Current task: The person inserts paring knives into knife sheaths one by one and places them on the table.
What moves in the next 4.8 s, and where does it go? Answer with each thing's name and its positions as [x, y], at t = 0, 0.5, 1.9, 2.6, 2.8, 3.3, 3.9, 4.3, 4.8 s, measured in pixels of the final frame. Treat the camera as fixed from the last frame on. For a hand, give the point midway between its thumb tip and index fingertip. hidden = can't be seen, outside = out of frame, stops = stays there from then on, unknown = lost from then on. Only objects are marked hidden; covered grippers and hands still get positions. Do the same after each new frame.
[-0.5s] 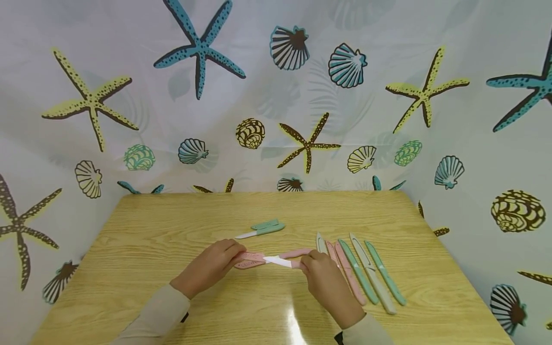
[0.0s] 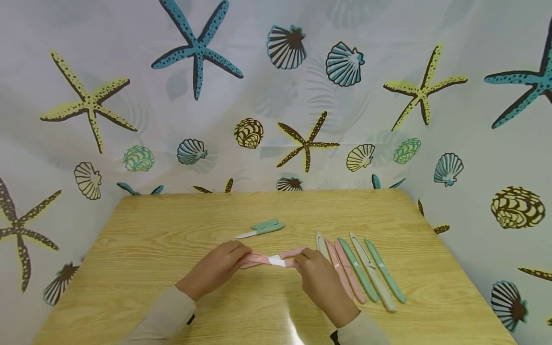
pink-handled paring knife: [289, 264] [283, 264] [285, 265] [348, 254] [375, 255] [395, 267] stops
pink knife sheath: [254, 258] [262, 261] [264, 263] [327, 238] [358, 236] [383, 247] stops
right hand: [295, 261] [290, 261] [292, 262] [348, 253] [373, 256] [396, 271] [395, 274] [395, 274] [395, 268]

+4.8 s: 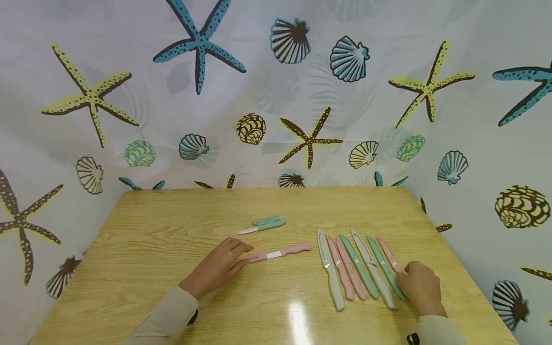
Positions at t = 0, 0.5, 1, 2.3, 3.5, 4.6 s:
left hand: [254, 252] [260, 242] [265, 246] [257, 254] stops
right hand: [397, 267] [367, 253] [336, 266] [320, 285] [297, 263] [284, 247]

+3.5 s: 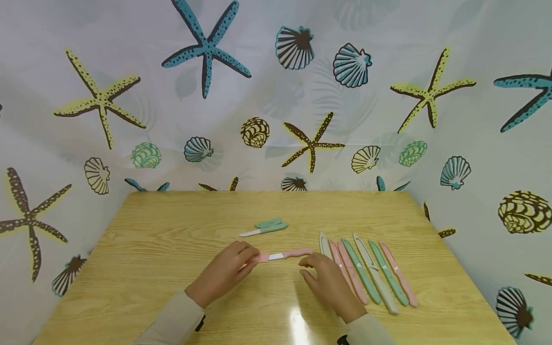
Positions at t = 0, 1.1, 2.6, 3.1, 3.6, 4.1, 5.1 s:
pink-handled paring knife: [285, 254] [286, 254] [282, 260] [285, 258] [291, 260] [296, 269] [292, 279]
right hand: [300, 264] [286, 248] [284, 257] [288, 258] [292, 259] [296, 267] [293, 277]

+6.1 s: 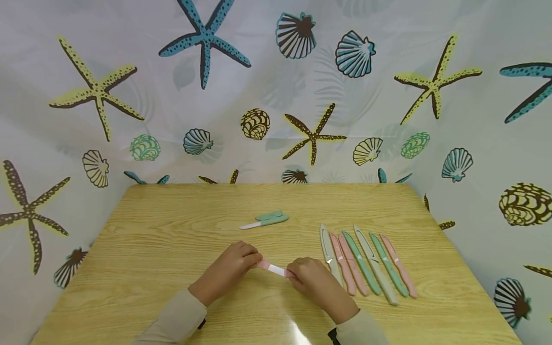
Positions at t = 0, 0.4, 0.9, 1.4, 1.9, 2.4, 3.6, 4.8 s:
pink-handled paring knife: [288, 274] [285, 274] [282, 273] [282, 273] [293, 270] [364, 261] [412, 267] [413, 268]
pink knife sheath: [262, 264] [265, 266] [268, 269] [269, 269] [274, 261] [348, 242] [400, 246] [399, 245]
left hand: [262, 260] [265, 262] [269, 264] [269, 264] [264, 255] [253, 248] [250, 244] [266, 210]
right hand: [289, 272] [287, 272] [286, 273] [285, 272] [296, 268] [360, 260] [406, 261] [346, 278]

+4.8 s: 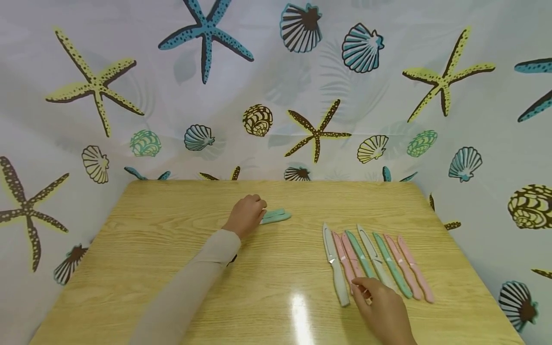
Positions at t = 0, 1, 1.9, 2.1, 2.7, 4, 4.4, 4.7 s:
mint green knife sheath: [273, 213] [272, 213] [270, 213] [267, 212] [267, 221] [252, 251] stops
left hand: [268, 209] [269, 212] [267, 215] [265, 213] [262, 221] [247, 250] stops
right hand: [349, 279] [341, 291] [339, 292] [337, 290] [330, 277] [278, 224] [273, 223] [275, 232]

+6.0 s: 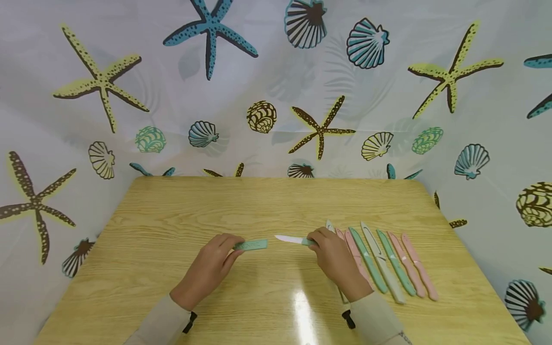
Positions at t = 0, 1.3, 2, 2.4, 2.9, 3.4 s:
mint green paring knife: [305, 241] [296, 257] [290, 258] [323, 253] [423, 262] [431, 267]
mint green knife sheath: [251, 245] [262, 255] [268, 256] [299, 245] [408, 238] [420, 247]
left hand: [248, 244] [258, 252] [264, 252] [259, 245] [250, 249] [250, 251]
right hand: [307, 241] [299, 254] [292, 256] [324, 252] [415, 258] [430, 268]

